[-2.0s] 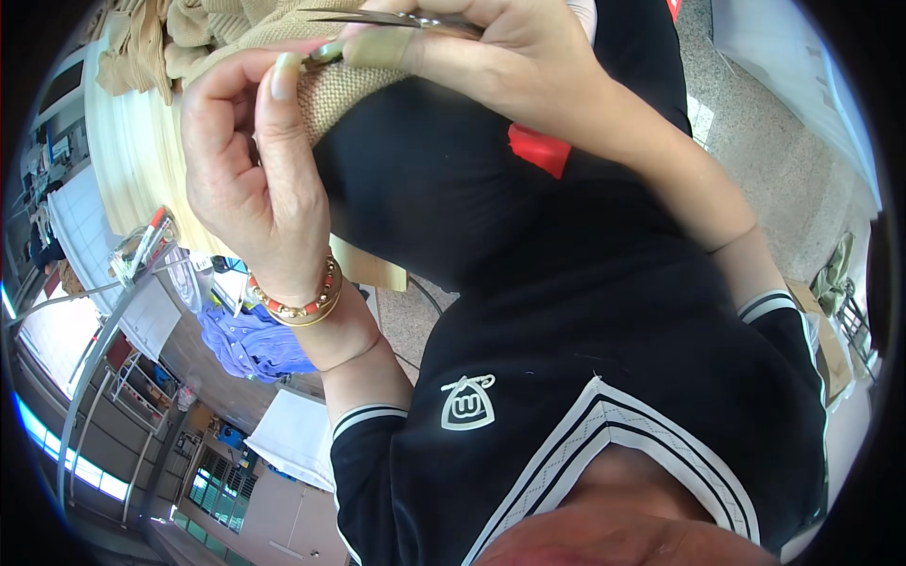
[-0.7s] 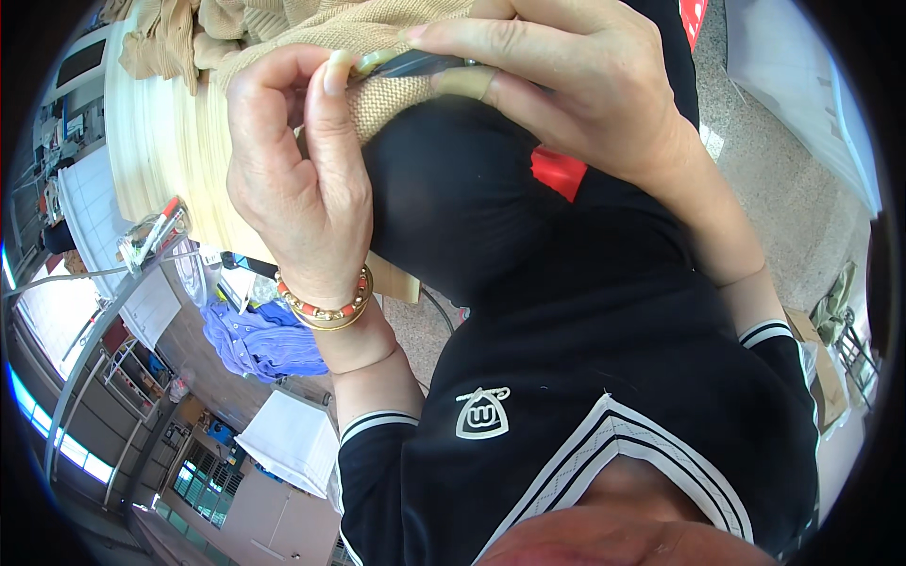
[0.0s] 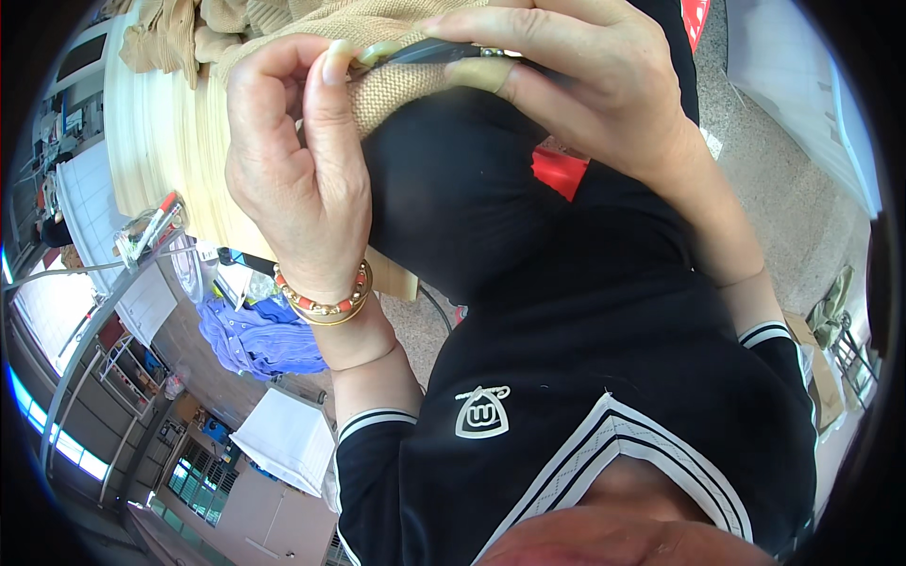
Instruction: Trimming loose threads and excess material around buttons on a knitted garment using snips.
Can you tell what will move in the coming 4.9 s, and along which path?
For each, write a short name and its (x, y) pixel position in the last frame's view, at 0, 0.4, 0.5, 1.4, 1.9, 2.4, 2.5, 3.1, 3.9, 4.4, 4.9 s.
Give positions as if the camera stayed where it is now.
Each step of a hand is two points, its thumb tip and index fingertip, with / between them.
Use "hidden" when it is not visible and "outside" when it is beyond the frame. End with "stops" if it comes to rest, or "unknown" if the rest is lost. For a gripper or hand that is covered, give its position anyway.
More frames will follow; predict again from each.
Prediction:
metal thread snips: (456, 52) (428, 57) (431, 56) (491, 51) (609, 32) (584, 52) (571, 61) (548, 181) (406, 120) (377, 134) (347, 150)
tan knitted cardigan: (311, 23) (303, 23) (307, 20) (333, 103) (393, 120) (391, 113) (383, 119) (372, 114) (303, 119) (295, 100) (284, 92)
left hand: (328, 59)/(323, 52) (340, 55)/(327, 45) (342, 57)/(329, 46) (264, 191)/(277, 151) (327, 220)/(303, 176) (394, 207)/(340, 180) (392, 210)/(329, 182) (347, 191)/(324, 182) (334, 180)/(306, 181) (295, 184)/(265, 181) (285, 186)/(263, 177)
right hand: (472, 63)/(444, 19) (452, 50)/(407, 16) (451, 56)/(401, 21) (449, 101)/(435, 48) (580, 61)/(576, 42) (564, 85)/(561, 62) (592, 105)/(591, 79) (491, 178)/(415, 110) (409, 162)/(346, 103) unknown

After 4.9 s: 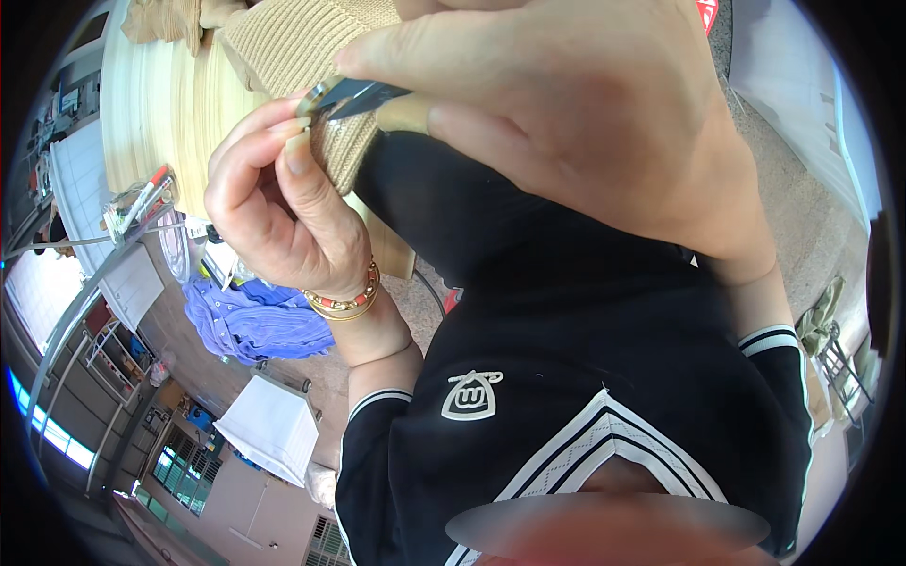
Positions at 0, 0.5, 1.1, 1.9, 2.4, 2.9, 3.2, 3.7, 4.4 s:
metal thread snips: (368, 93) (347, 106) (580, 8) (623, 131) (429, 189) (391, 194) (442, 145) (501, 137) (385, 200)
tan knitted cardigan: (297, 45) (296, 52) (346, 51) (424, 120) (369, 143) (364, 143) (378, 134) (406, 120) (380, 128)
left hand: (291, 134)/(268, 125) (302, 134)/(276, 131) (317, 143)/(297, 111) (345, 234)/(340, 212) (357, 208)/(350, 172) (355, 204)/(348, 169) (335, 219)/(328, 184) (307, 193)/(308, 175) (383, 197)/(393, 208)
right hand: (572, 103)/(550, 23) (483, 94)/(440, 15) (507, 28)/outside (608, 155)/(579, 117) (461, 204)/(399, 154) (417, 175)/(431, 140) (470, 167)/(424, 121) (513, 173)/(461, 73) (426, 189)/(435, 165)

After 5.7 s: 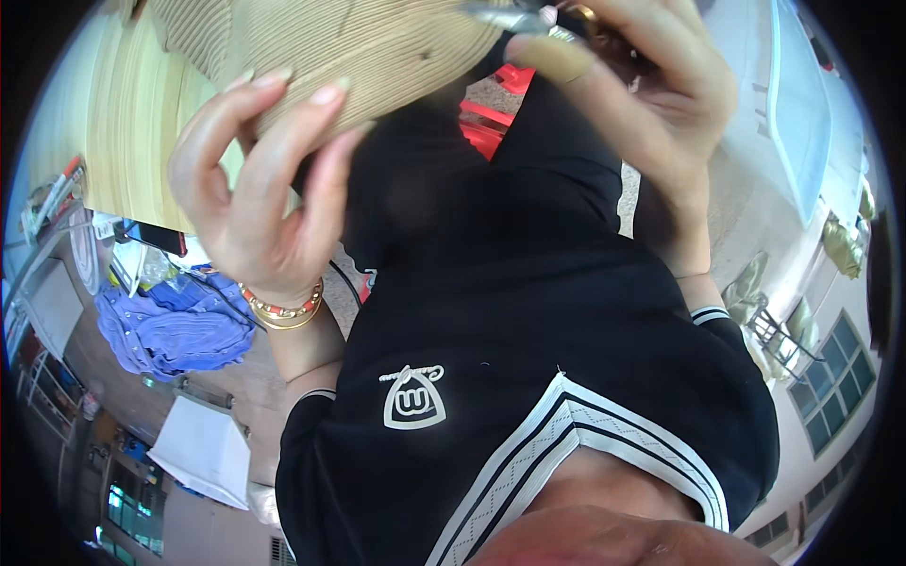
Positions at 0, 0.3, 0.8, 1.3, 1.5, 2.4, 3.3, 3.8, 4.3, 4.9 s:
metal thread snips: (535, 20) (470, 63) (385, 97) (425, 46) (490, 18) (431, 103) (359, 108) (400, 82) (446, 59) (422, 49)
tan knitted cardigan: (333, 42) (308, 49) (282, 67) (283, 52) (300, 45) (315, 67) (334, 63) (343, 61) (303, 22) (303, 18)
left hand: (342, 127)/(327, 87) (268, 152)/(249, 134) (263, 158)/(233, 143) (237, 161)/(217, 153) (165, 193)/(142, 196) (312, 147)/(243, 124) unknown
right hand: (505, 60)/outside (472, 102)/(441, 2) (417, 104)/(382, 46) (430, 86)/outside (482, 65)/outside (434, 112)/(414, 67) (396, 101)/(360, 56) (493, 51)/outside (452, 102)/(429, 4) (441, 81)/(418, 2)

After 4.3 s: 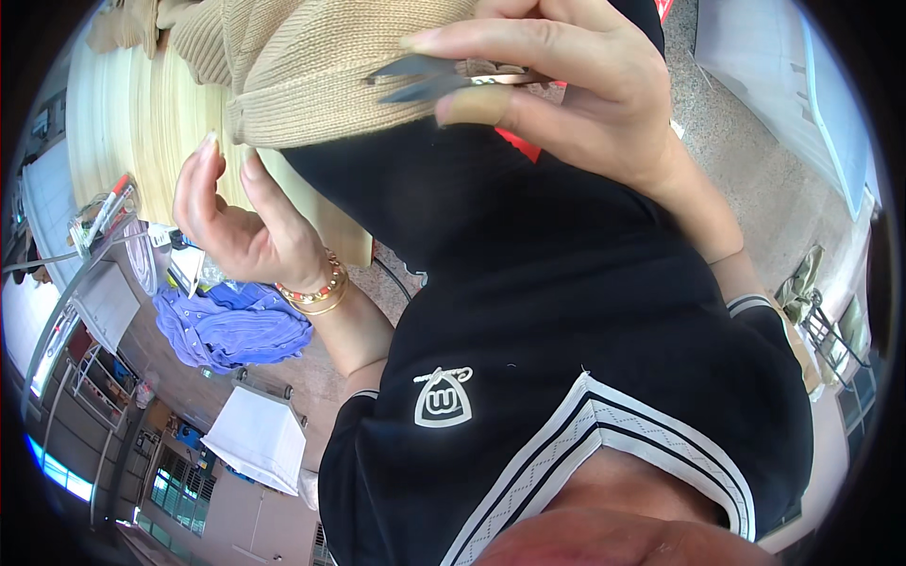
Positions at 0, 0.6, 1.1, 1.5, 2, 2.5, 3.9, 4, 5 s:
metal thread snips: (456, 76) (431, 69) (489, 58) (530, 53) (483, 73) (488, 76) (506, 45) (547, 40) (571, 65)
tan knitted cardigan: (311, 59) (312, 53) (345, 50) (311, 46) (307, 48) (304, 50) (295, 2) (295, 2) hidden
left hand: (253, 150)/(222, 138) (346, 138)/(320, 105) (265, 146)/(256, 137) (245, 161)/(233, 152) unknown
right hand: (470, 117)/(428, 25) (457, 97)/(416, 25) (549, 15)/outside (522, 89)/(503, 15) (476, 100)/(456, 50) (490, 110)/(472, 40) (506, 74)/(484, 30) (528, 63)/(510, 23) (563, 74)/(562, 58)

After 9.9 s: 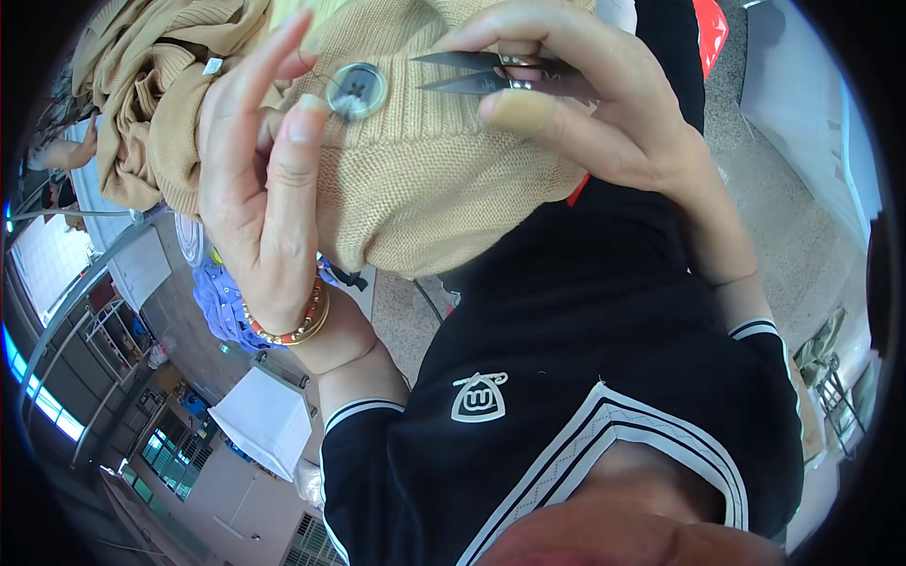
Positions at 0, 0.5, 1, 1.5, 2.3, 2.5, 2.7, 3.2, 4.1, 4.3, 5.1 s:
metal thread snips: (503, 74) (446, 65) (429, 71) (426, 74) (410, 36) (432, 39) (419, 41) (454, 47) (506, 117) (513, 74) (519, 39)
tan knitted cardigan: (432, 149) (422, 161) (421, 159) (424, 158) (431, 141) (422, 144) (417, 153) (441, 158) (433, 174) (443, 169) (475, 172)
left hand: (286, 105)/(285, 33) (299, 122)/(312, 85) (304, 121)/(315, 93) (316, 110)/(311, 98) (282, 76)/(282, 57) (278, 91)/(270, 78) (258, 112)/(246, 91) (307, 140)/(313, 77) (350, 137)/(351, 100) (359, 134)/(360, 109) (395, 171)/(388, 109)
right hand: (488, 113)/(444, 30) (480, 100)/(416, 28) (473, 100)/(396, 32) (468, 98)/(376, 40) (437, 65)/(365, 24) (441, 74)/(375, 35) (439, 86)/(375, 20) (451, 89)/(373, 46) (478, 111)/(418, 116) (508, 131)/(411, 56) (476, 105)/(435, 76)

